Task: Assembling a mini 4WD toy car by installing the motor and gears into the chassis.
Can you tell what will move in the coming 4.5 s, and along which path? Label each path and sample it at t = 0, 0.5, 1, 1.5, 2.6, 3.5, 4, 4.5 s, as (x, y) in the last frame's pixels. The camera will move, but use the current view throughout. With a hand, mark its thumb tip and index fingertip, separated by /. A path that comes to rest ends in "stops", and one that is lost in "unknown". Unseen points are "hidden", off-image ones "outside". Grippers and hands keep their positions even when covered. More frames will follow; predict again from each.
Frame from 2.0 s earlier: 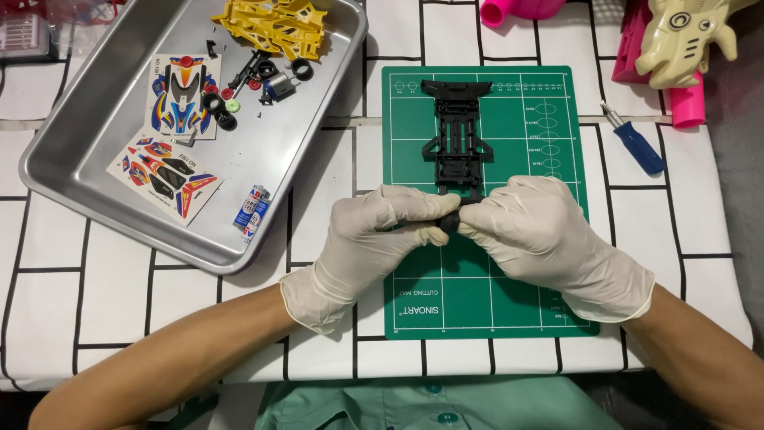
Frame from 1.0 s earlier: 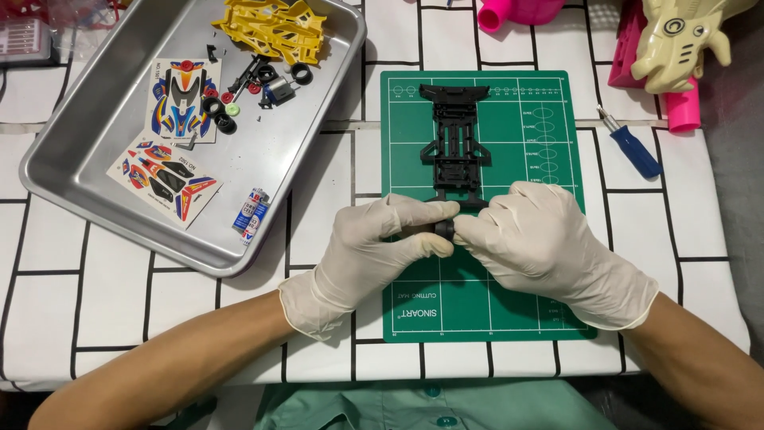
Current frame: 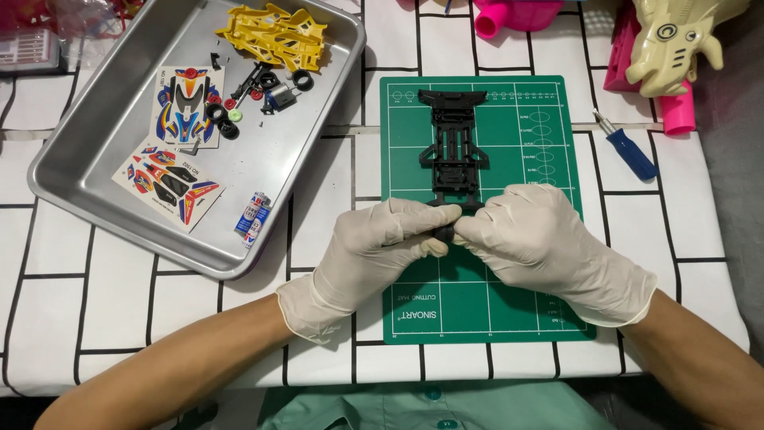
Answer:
right hand: (460, 222)/(447, 223) (458, 227)/(459, 232) (462, 217)/(456, 226) (459, 229)/(455, 228) (462, 230)/(470, 241) (470, 221)/(464, 223) (467, 230)/(462, 231) (466, 221)/(463, 213)

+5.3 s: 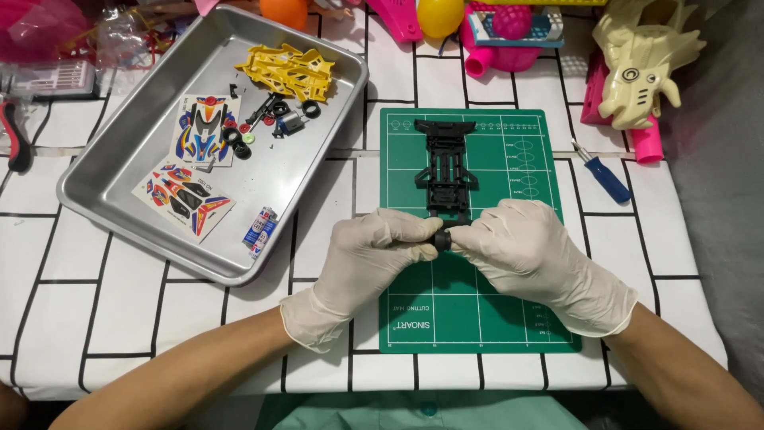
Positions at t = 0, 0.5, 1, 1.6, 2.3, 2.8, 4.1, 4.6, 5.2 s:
left hand: (443, 249)/(438, 224) (442, 254)/(437, 233) (442, 254)/(436, 236) (443, 256)/(435, 239) (442, 259)/(436, 239) (444, 240)/(439, 197) (449, 254)/(450, 214) (440, 239)/(441, 214) (443, 251)/(441, 225)

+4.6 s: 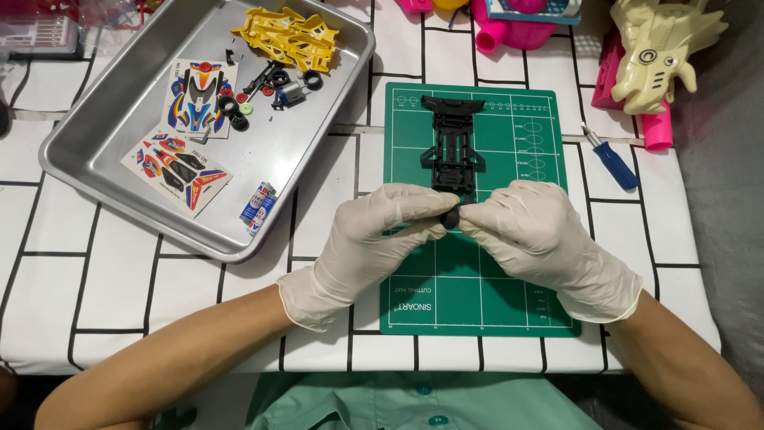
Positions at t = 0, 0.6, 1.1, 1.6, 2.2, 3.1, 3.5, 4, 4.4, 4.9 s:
left hand: (449, 221)/(453, 195) (452, 235)/(452, 207) (450, 231)/(450, 194) (440, 219)/(448, 183) (454, 239)/(460, 190) (463, 246)/(457, 189) (457, 242)/(451, 198) (463, 243)/(459, 203) stops
right hand: (464, 216)/(456, 214) (463, 217)/(450, 219) (463, 215)/(457, 210) (472, 206)/(464, 193) (459, 228)/(460, 216) (468, 226)/(467, 223) (464, 223)/(460, 220) (459, 230)/(450, 226) (458, 238)/(447, 245) (466, 230)/(455, 234)

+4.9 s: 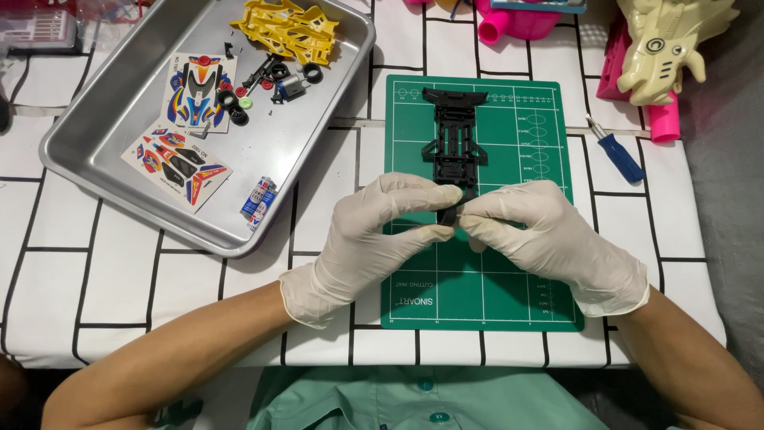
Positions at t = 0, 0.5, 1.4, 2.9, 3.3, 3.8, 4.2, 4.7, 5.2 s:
left hand: (466, 235)/(458, 192) (461, 240)/(456, 198) (461, 238)/(458, 201) (461, 230)/(461, 205) (460, 236)/(458, 207) (456, 241)/(450, 201) (456, 242)/(450, 202) (456, 225)/(450, 185) (453, 223)/(450, 185)
right hand: (467, 224)/(456, 228) (461, 228)/(452, 232) (467, 218)/(461, 217) (463, 223)/(456, 233) (457, 224)/(452, 236) (454, 230)/(448, 228) (451, 226)/(450, 226) (460, 212)/(458, 204) (463, 205)/(460, 194)

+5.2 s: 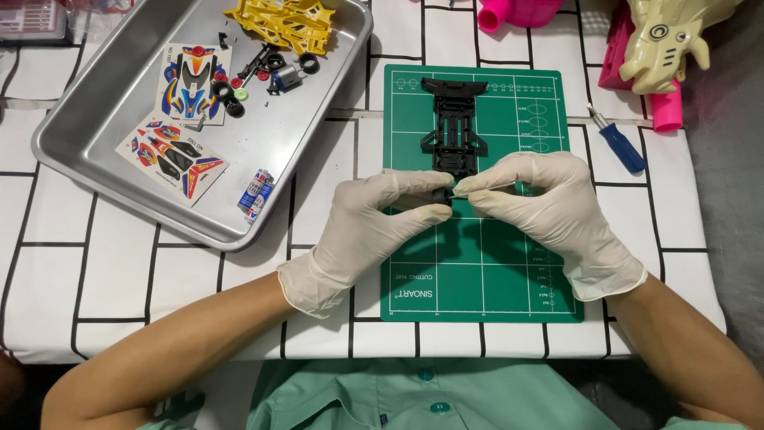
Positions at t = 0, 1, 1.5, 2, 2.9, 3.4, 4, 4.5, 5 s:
black wheel with metal axle: (442, 195) (529, 106) stops
thin metal axle: hidden hidden hidden hidden hidden hidden hidden (471, 165) (491, 173)
left hand: (453, 214)/(449, 176) (439, 205)/(443, 173) (429, 177)/(430, 158) (224, 71)/(239, 63) (225, 84)/(232, 81) (227, 76)/(219, 76) (253, 25)/(266, 42) (453, 187)/(452, 156) (339, 94)/(347, 78)
right hand: (463, 196)/(460, 184) (544, 84)/(540, 88) (538, 87)/(539, 89) (595, 71)/(602, 52) (489, 168)/(557, 72) (499, 137)/(530, 73) (500, 136)/(499, 107) (473, 182)/(465, 150) (503, 147)/(495, 148)

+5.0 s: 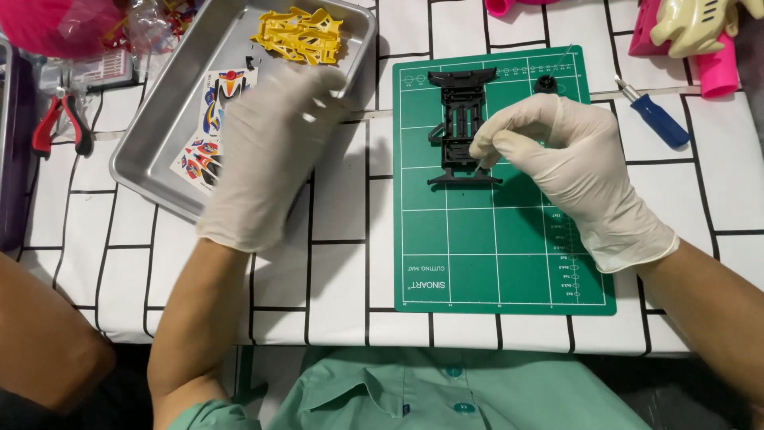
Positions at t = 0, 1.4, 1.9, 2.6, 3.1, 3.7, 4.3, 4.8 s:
thin metal axle: (481, 161) (487, 136) (484, 168) (489, 176) (482, 176) hidden hidden hidden
small black wheel: hidden (362, 95) (438, 163) (443, 173) (441, 179) (446, 185) stops
left hand: (337, 99)/(341, 84) (376, 115)/(380, 73) (447, 173)/(449, 135) (456, 184)/(458, 146) (453, 189)/(450, 157) (460, 194)/(461, 171) stops
right hand: (491, 133)/(483, 136) (502, 124)/(485, 125) (470, 164)/(455, 172) (468, 172)/(458, 180) (470, 182)/(465, 199) (468, 188)/(468, 208) (467, 191)/(455, 192) (467, 194)/(451, 190)

